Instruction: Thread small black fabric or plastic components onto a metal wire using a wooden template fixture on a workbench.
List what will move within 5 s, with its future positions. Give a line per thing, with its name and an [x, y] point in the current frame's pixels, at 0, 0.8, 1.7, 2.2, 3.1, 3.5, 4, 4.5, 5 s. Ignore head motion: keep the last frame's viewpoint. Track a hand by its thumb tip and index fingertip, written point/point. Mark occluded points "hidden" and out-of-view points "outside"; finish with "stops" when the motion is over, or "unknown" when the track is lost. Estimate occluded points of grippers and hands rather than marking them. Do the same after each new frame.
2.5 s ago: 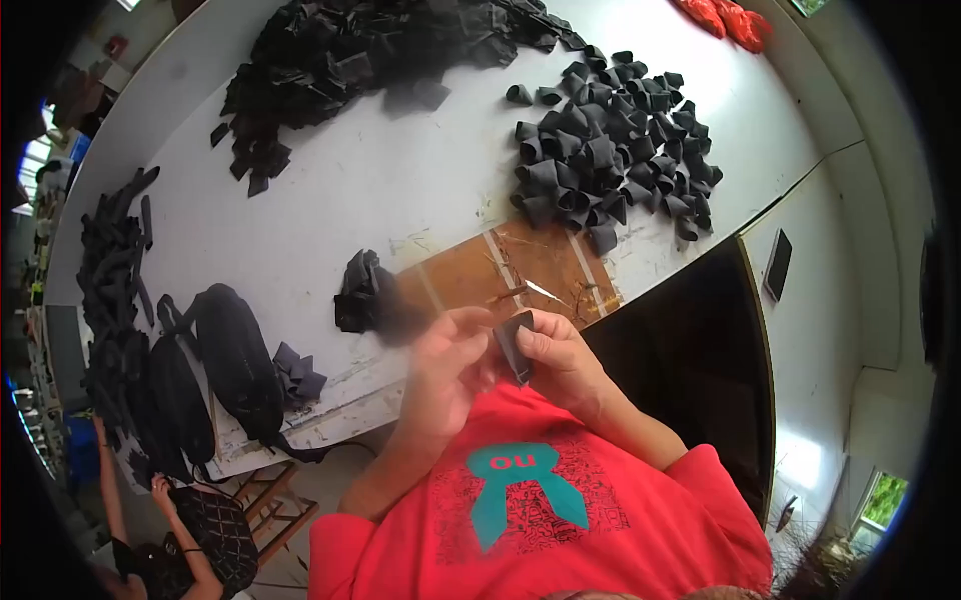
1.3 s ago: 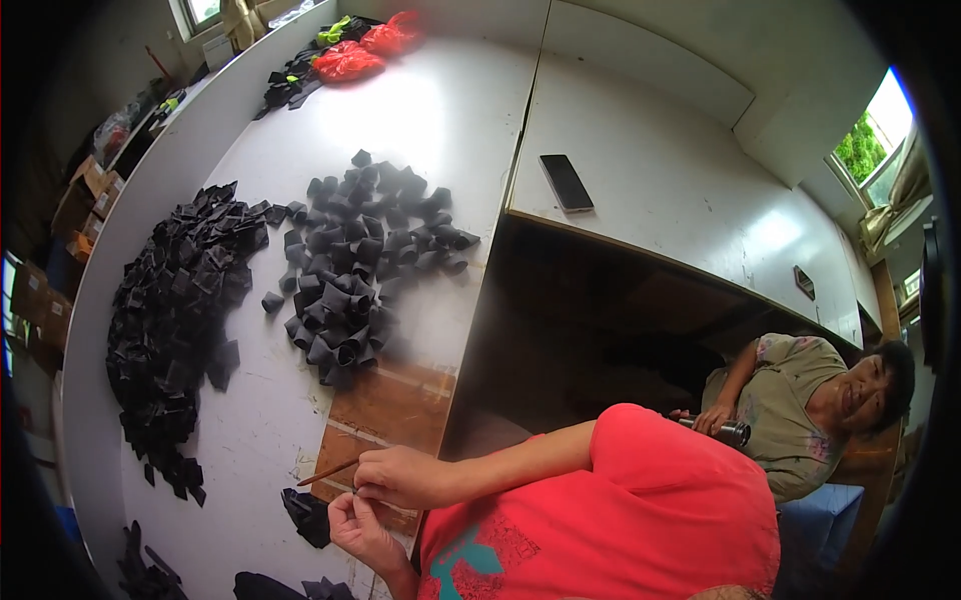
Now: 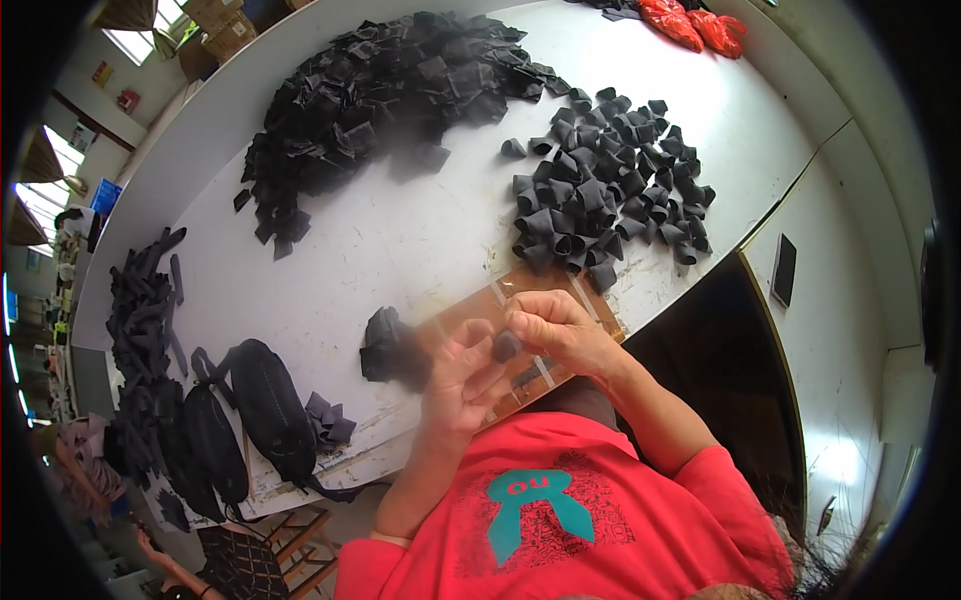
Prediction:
small black fabric piece: [506, 346] [476, 335] [530, 324] hidden hidden hidden hidden hidden hidden
small black fabric piece: hidden hidden hidden hidden [442, 379] [474, 372] [485, 361] [505, 369] [510, 348]
left hand: [480, 344]/[486, 329] [428, 334]/[441, 331] [462, 346]/[463, 339] [363, 362]/[357, 359] [408, 372]/[405, 372] [459, 366]/[460, 371] [476, 366]/[472, 364] [489, 363]/[487, 355] [489, 343]/[483, 314]
right hand: [511, 314]/[509, 344] [507, 351]/[512, 321] [541, 325]/[544, 322] [533, 366]/[531, 360] [443, 401]/[447, 381] [487, 383]/[485, 366] [502, 371]/[498, 363] [523, 359]/[522, 378] [513, 318]/[518, 343]

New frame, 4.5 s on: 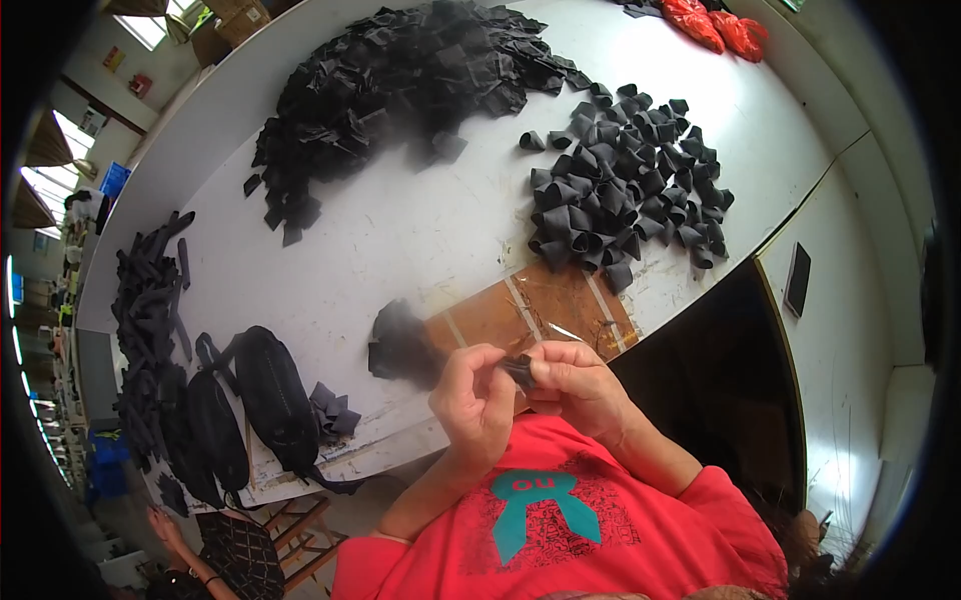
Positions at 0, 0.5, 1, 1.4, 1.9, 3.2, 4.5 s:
small black fabric piece: [518, 371] [524, 350] [506, 343] [504, 351] [515, 332] hidden hidden
small black fabric piece: hidden hidden hidden hidden hidden [466, 370] [502, 362]
left hand: [501, 364]/[500, 356] [504, 344]/[498, 313] [481, 344]/[476, 333] [472, 355]/[471, 351] [519, 344]/[515, 318] [447, 376]/[449, 376] [487, 370]/[476, 354]
right hand: [538, 362]/[535, 381] [530, 320]/[533, 345] [515, 368]/[536, 328] [528, 352]/[529, 332] [537, 338]/[539, 323] [483, 394]/[487, 380] [507, 386]/[517, 365]

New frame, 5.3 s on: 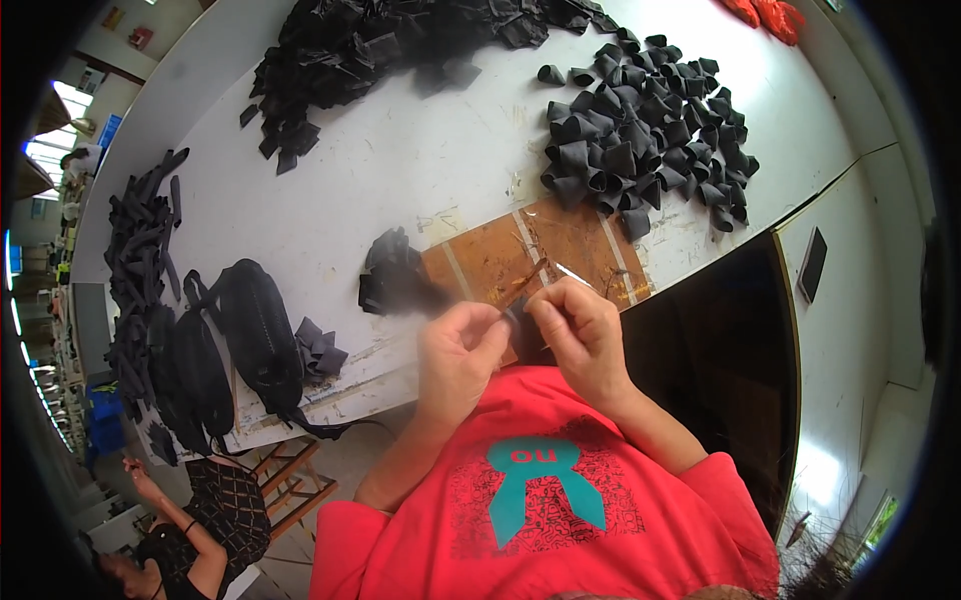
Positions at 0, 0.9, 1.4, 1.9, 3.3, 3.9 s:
small black fabric piece: [522, 325] [519, 309] [538, 280] [559, 261] [523, 265] [582, 198]
left hand: [505, 320]/[503, 322] [507, 321]/[502, 300] [497, 272]/[502, 251] [526, 271]/[532, 243] [509, 267]/[497, 263] [438, 326]/[439, 322]
right hand: [536, 311]/[539, 306] [533, 312]/[527, 306] [542, 234]/[542, 274] [533, 302]/[559, 237] [554, 267]/[552, 255] [585, 204]/[587, 202]

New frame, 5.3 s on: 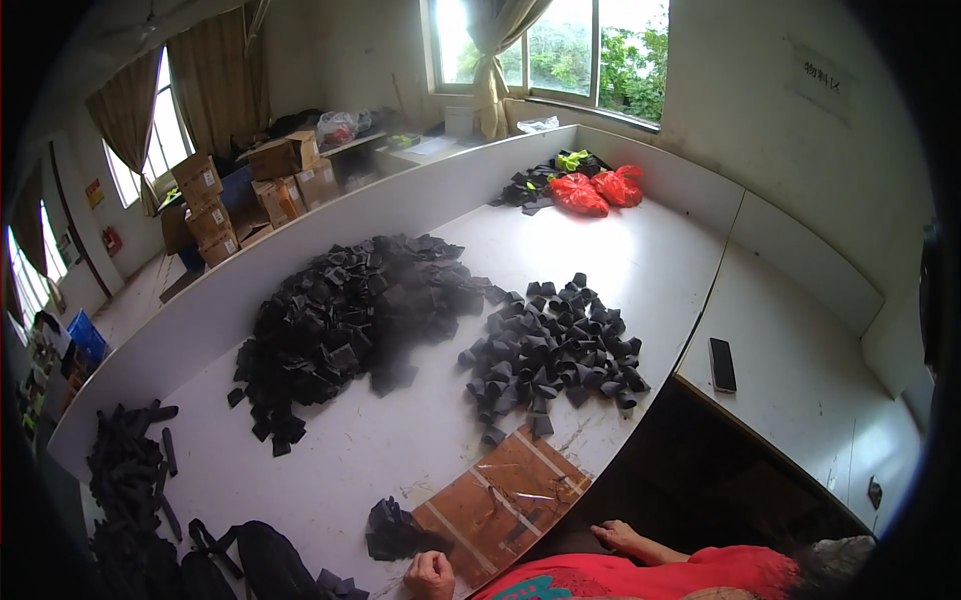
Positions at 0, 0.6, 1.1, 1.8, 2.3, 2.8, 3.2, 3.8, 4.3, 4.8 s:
left hand: [440, 556]/[439, 555] [436, 553]/[435, 552] [424, 545]/[423, 548] stops
right hand: [590, 529]/[600, 541] [577, 515]/[576, 528] [563, 516]/[563, 529] [565, 519]/[560, 528] [564, 523]/[565, 528] [555, 523]/[560, 528] [558, 520]/[563, 529] [544, 533]/[556, 520] [539, 534]/[552, 507] [543, 540]/[539, 524]

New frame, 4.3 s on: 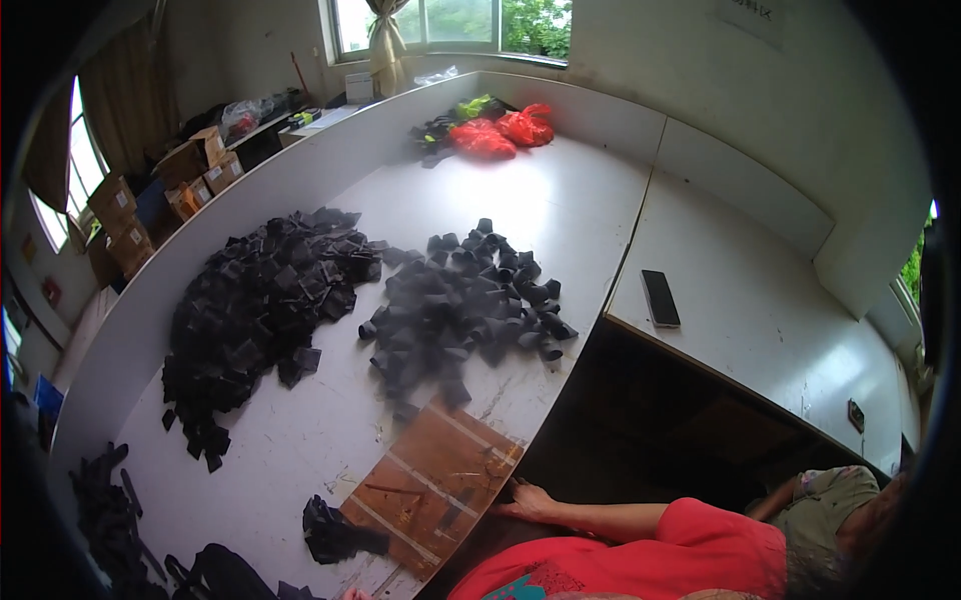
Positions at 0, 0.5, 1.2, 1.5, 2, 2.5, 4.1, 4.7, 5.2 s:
left hand: [359, 591]/[353, 592] [385, 599]/[375, 597] [381, 593]/[374, 594] [377, 586]/[370, 588] [384, 584]/[372, 584] [391, 589]/[386, 588] [415, 536]/[409, 531] [424, 517]/[427, 519] [430, 524]/[430, 522]
right hand: [490, 509]/[501, 476] [497, 513]/[491, 495] [503, 493]/[500, 491] [501, 497]/[497, 493] [516, 484]/[523, 473] [575, 478]/[576, 492] [426, 528]/[432, 516] [449, 522]/[459, 517] [442, 526]/[434, 511]

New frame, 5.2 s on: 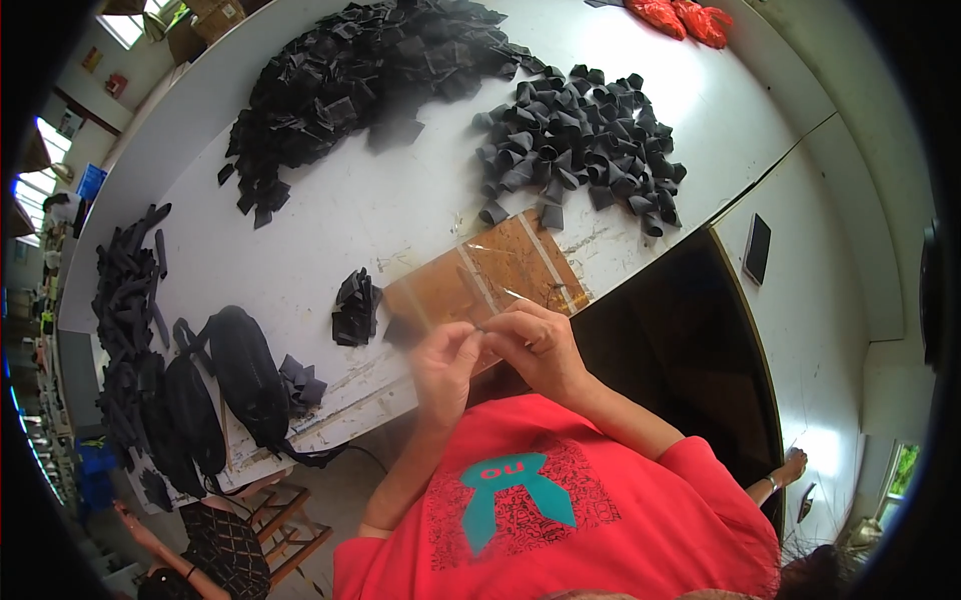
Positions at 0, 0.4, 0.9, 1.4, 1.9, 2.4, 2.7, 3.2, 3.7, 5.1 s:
small black fabric piece: [482, 336] [475, 332] [474, 323] [465, 286] [461, 282] [442, 277] [446, 281] [454, 273] [463, 273] hidden
left hand: [477, 336]/[477, 334] [465, 334]/[455, 323] [457, 326]/[453, 311] [444, 289]/[443, 269] [434, 277]/[417, 247] [413, 283]/[416, 267] [427, 290]/[426, 272] [450, 277]/[459, 263] [452, 275]/[456, 265] [449, 358]/[458, 353]
right hand: [490, 344]/[490, 324] [489, 333]/[492, 323] [477, 313]/[488, 336] [462, 257]/[476, 286] [460, 259]/[469, 275] [460, 302]/[466, 270] [467, 291]/[469, 281] [465, 289]/[464, 269] [463, 286]/[471, 277] [468, 337]/[473, 344]

